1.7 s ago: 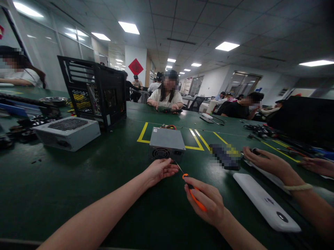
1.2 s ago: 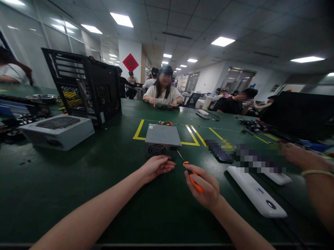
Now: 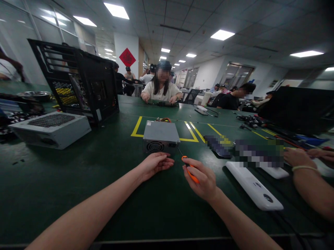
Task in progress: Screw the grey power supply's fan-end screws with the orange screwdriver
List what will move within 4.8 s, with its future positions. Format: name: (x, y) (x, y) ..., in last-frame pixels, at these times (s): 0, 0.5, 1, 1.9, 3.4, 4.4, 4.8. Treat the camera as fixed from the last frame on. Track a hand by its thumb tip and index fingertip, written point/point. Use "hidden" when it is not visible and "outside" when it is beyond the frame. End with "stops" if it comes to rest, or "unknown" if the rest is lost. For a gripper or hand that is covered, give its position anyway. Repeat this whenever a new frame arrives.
orange and black screwdriver: (188, 167) (189, 167) (188, 166) (191, 165) (179, 173) (182, 163) (179, 155)
grey power supply with coloured cables: (161, 137) (161, 137) (161, 137) (161, 137) (152, 135) stops
left hand: (167, 156)/(170, 155) (167, 156)/(170, 155) (168, 156)/(171, 156) (159, 149)/(163, 148) (154, 148)/(155, 140) stops
right hand: (185, 170)/(185, 171) (185, 170)/(185, 170) (183, 171)/(183, 168) (190, 171)/(188, 166) (174, 179)/(174, 175) (180, 172)/(176, 168) (177, 162)/(174, 158)

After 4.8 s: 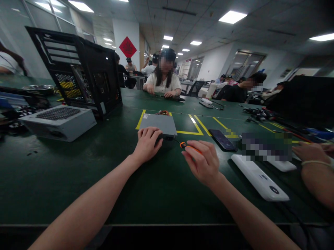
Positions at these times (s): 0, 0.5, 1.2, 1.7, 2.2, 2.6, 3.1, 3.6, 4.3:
orange and black screwdriver: (188, 148) (189, 150) (186, 153) (187, 154) (189, 151) (186, 154) (188, 153) (198, 152) (188, 149)
left hand: (161, 139)/(163, 133) (166, 151)/(173, 145) (166, 151)/(174, 142) (166, 151)/(174, 142) (166, 151)/(174, 142) (165, 150)/(174, 141) (166, 150)/(175, 141) (166, 150)/(175, 141) (168, 152)/(171, 149)
right hand: (185, 155)/(183, 150) (187, 154)/(188, 148) (183, 160)/(180, 157) (184, 160)/(185, 155) (186, 158)/(185, 154) (186, 158)/(184, 154) (187, 158)/(186, 153) (196, 154)/(205, 147) (186, 128)/(184, 132)

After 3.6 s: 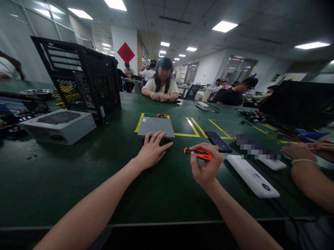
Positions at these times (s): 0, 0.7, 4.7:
orange and black screwdriver: (194, 152) (186, 150) (213, 227)
grey power supply with coloured cables: (157, 130) (156, 130) (164, 196)
left hand: (164, 151)/(173, 143) (166, 153)/(169, 151) (121, 209)/(123, 209)
right hand: (193, 154)/(200, 147) (183, 130)/(181, 134) (199, 212)/(189, 192)

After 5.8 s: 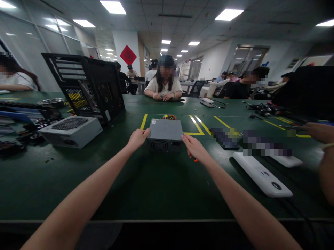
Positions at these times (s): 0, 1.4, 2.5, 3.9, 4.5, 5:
orange and black screwdriver: (196, 159) (188, 147) (186, 151) (197, 149) (193, 149) (170, 150)
left hand: (149, 129)/(146, 139) (157, 141)/(162, 141) (162, 153)/(163, 153) (173, 163)/(174, 164) (169, 153)/(168, 153) (154, 136)/(154, 132)
right hand: (182, 137)/(180, 134) (187, 131)/(188, 132) (190, 135)/(185, 141) (215, 130)/(204, 147) (212, 136)/(195, 149) (177, 147)/(174, 147)

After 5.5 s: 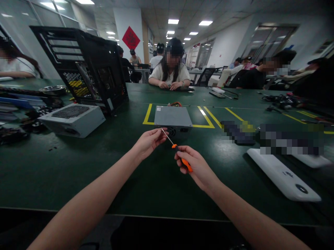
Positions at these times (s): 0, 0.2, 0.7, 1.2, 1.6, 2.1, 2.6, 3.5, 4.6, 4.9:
orange and black screwdriver: (180, 156) (183, 155) (189, 161) (189, 162) (190, 162) (185, 166) (183, 170) (184, 169) (187, 159) (187, 158)
left hand: (162, 131)/(167, 129) (164, 135)/(168, 130) (165, 134)/(167, 134) (168, 135)/(170, 137) (167, 134)/(169, 138) (168, 135)/(167, 140) (168, 136)/(171, 138) stops
right hand: (177, 151)/(175, 150) (179, 152)/(178, 151) (187, 156)/(184, 157) (186, 157)/(184, 159) (185, 158)/(184, 159) (182, 160)/(179, 162) (179, 161)/(176, 164) (181, 160)/(177, 162) (186, 152)/(182, 153) (186, 151)/(182, 152)

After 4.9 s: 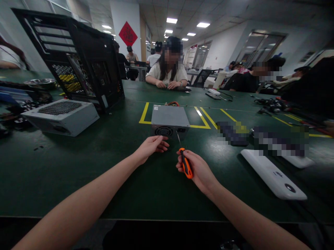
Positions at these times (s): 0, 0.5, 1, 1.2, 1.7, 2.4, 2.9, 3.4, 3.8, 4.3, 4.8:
orange and black screwdriver: (184, 159) (189, 156) (185, 158) (185, 158) (194, 150) (195, 147) (190, 143) (190, 145) (191, 143) (195, 142) (195, 141)
left hand: (164, 136)/(168, 139) (164, 138)/(168, 139) (172, 147)/(179, 143) (167, 139)/(174, 133) (167, 139)/(172, 132) (165, 140)/(171, 133) (166, 140)/(171, 134) (165, 140)/(171, 134) (168, 137)/(172, 132) stops
right hand: (183, 152)/(179, 153) (183, 149)/(186, 150) (180, 151)/(181, 152) (184, 151)/(178, 152) (192, 148)/(194, 143) (193, 145)/(195, 140) (189, 150)/(186, 146) (189, 152)/(187, 145) (190, 149)/(189, 145) (195, 147)/(197, 141) (195, 146)/(194, 140)

